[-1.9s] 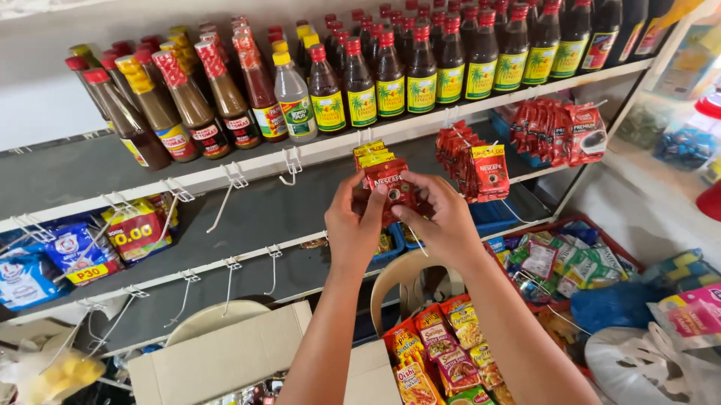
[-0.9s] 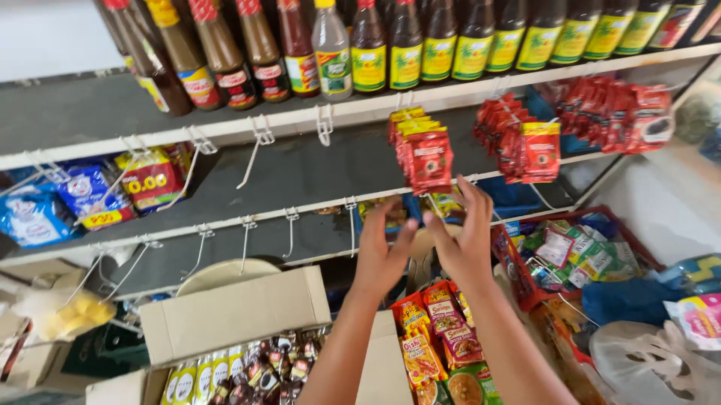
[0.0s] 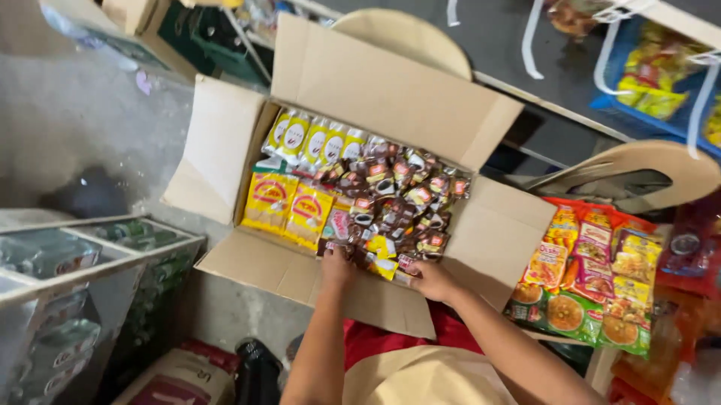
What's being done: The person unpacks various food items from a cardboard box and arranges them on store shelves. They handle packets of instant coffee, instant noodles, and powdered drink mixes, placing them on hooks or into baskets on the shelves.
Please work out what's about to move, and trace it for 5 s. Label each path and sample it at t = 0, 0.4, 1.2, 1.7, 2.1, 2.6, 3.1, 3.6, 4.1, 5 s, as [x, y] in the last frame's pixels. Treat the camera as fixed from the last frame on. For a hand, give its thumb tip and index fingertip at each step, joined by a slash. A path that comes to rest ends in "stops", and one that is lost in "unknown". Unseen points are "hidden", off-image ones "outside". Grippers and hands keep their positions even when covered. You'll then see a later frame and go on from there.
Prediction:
bunch of brown coffee sachets: [400, 202] [403, 207] [406, 200] [406, 199] [401, 198] [407, 200] [402, 196] [402, 195] [406, 190] [411, 185]
left hand: [352, 263]/[339, 248] [338, 260]/[332, 239] [391, 241]/[379, 218] [389, 229]/[384, 215] [390, 234]/[391, 227] [376, 247]/[364, 234] [399, 257]/[385, 247] [400, 245]/[392, 226] [427, 206]/[417, 181] [412, 192]/[416, 162]
right hand: [408, 284]/[407, 274] [389, 276]/[392, 257] [420, 255]/[424, 248] [434, 265]/[438, 251] [429, 255]/[439, 245] [421, 253]/[427, 242] [439, 255]/[445, 227] [436, 230]/[453, 202] [454, 228]/[462, 221] [441, 196]/[450, 170]

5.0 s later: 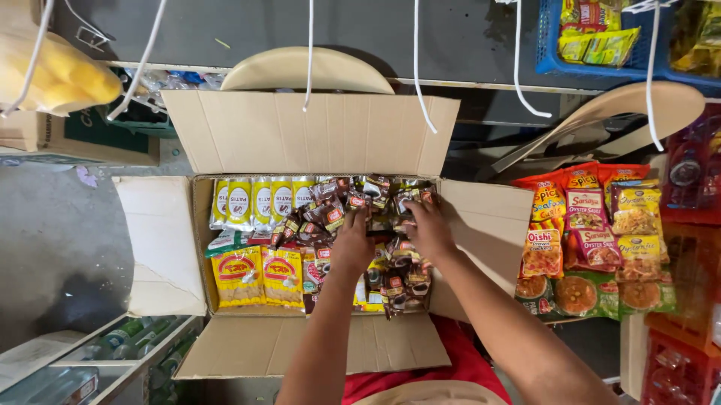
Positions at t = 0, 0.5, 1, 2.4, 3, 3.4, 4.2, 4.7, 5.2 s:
bunch of brown coffee sachets: [370, 227] [366, 228] [365, 228] [362, 230] [368, 239] [368, 245] [365, 251] [365, 243] [369, 247]
left hand: [371, 240]/[364, 208] [387, 239]/[376, 224] [403, 244]/[393, 234] [337, 210]/[328, 189] [370, 272]/[356, 252] [354, 274]/[347, 266] [314, 273]/[308, 244] [296, 251]/[280, 236] [281, 271]/[277, 246]
right hand: [404, 228]/[403, 198] [416, 243]/[424, 243] [436, 213]/[425, 192] [395, 229]/[411, 218] [391, 268]/[399, 264] [392, 279]/[386, 285] [381, 272]/[380, 268] [353, 269]/[358, 267] [326, 284]/[329, 263]

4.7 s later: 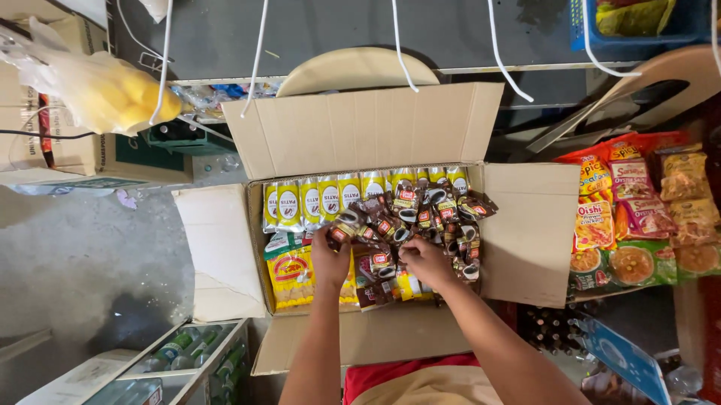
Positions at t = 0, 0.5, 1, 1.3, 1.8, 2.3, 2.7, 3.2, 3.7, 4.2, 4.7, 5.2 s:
bunch of brown coffee sachets: [413, 227] [418, 231] [415, 231] [419, 233] [416, 231] [415, 229] [418, 239] [417, 239] [419, 231] [431, 219] stops
left hand: [347, 240]/[331, 227] [332, 261]/[326, 238] [365, 260]/[350, 239] [369, 252]/[356, 239] [365, 241]/[351, 220] [365, 234]/[354, 210] [373, 251]/[365, 236] [405, 277]/[402, 256] [388, 260]/[384, 246] [497, 255]/[497, 244] [572, 262]/[570, 255] [598, 247]/[595, 241]
right hand: [401, 255]/[404, 253] [378, 270]/[379, 250] [406, 251]/[410, 232] [422, 233]/[427, 228] [420, 236]/[431, 219] [417, 247]/[425, 238] [435, 253]/[438, 245] [432, 261]/[445, 245] [445, 270]/[448, 264] [525, 270]/[526, 263] [637, 249]/[648, 242] [640, 223]/[670, 205]

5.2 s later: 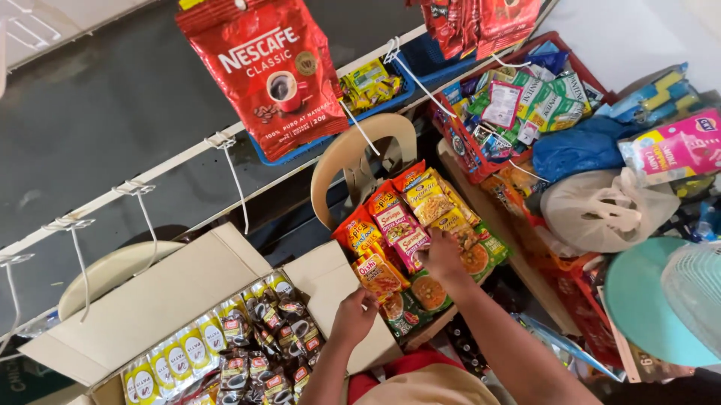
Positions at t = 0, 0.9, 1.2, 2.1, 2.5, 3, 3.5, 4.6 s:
pink Sarsaya oyster sauce packets: [403, 234] [413, 242] [415, 243] [406, 257] [402, 294] [399, 306] [463, 222] [544, 130]
blue plastic basket: [430, 61] [430, 61] [430, 61] [430, 61] [430, 61] [430, 61] [430, 61] [489, 57]
left hand: [376, 303]/[374, 297] [398, 225]/[379, 222] [405, 229]/[386, 221] [367, 287]/[357, 269] [372, 297]/[374, 273] [387, 303]/[389, 280] [459, 221]/[451, 206] [486, 110]/[486, 100]
right hand: [418, 253]/[431, 227] [427, 256]/[435, 239] [428, 254]/[437, 241] [421, 256]/[428, 245] [420, 297]/[425, 281] [416, 324]/[409, 286] [473, 219]/[466, 217] [560, 125]/[552, 123]

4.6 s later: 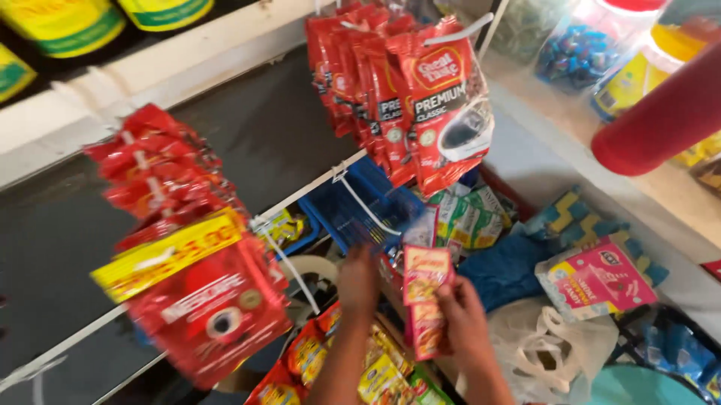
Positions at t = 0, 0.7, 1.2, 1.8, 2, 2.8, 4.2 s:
pink Sarsaya oyster sauce packets: [426, 298] [373, 396] outside outside outside stops
blue plastic basket: [365, 207] outside outside outside outside outside outside
yellow seasoning packets: [381, 377] [381, 377] [381, 377] [381, 377] [381, 377] [381, 377] [350, 360]
left hand: [370, 262]/[370, 249] outside outside outside outside outside outside/[354, 404]
right hand: [444, 290]/[438, 284] [360, 400]/[358, 400] outside outside outside outside [387, 386]/[385, 368]

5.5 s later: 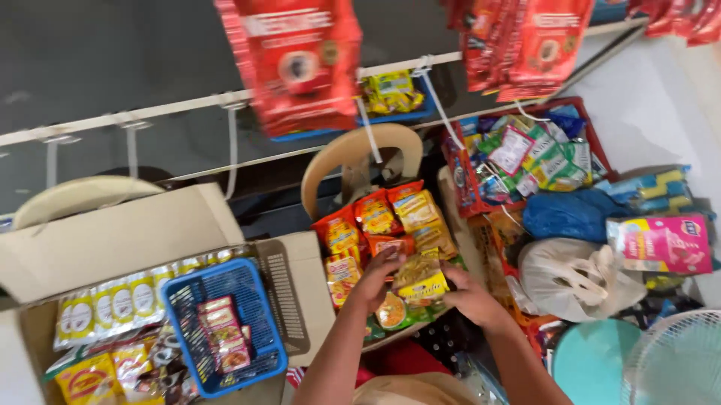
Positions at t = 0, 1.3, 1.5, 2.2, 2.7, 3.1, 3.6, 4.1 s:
blue plastic basket: [224, 327] [225, 311] [240, 313] stops
yellow seasoning packets: [419, 277] [249, 309] [260, 313] stops
yellow Energen packets: [424, 223] [424, 223] [424, 223] [424, 223] [424, 223] [429, 214] [430, 215] [452, 219]
left hand: [402, 256]/[400, 248] [225, 311]/[215, 294] [239, 324]/[216, 296] [290, 318]/[278, 293] [412, 255]/[407, 241] [428, 246]/[426, 227] [428, 245]/[428, 229] [420, 245]/[413, 236]
right hand: [445, 299]/[425, 274] [239, 357]/[250, 323] [261, 369]/[270, 346] [307, 330]/[309, 319] [446, 236]/[452, 227] [440, 216]/[451, 206] [442, 214]/[450, 207] [466, 217]/[469, 212]

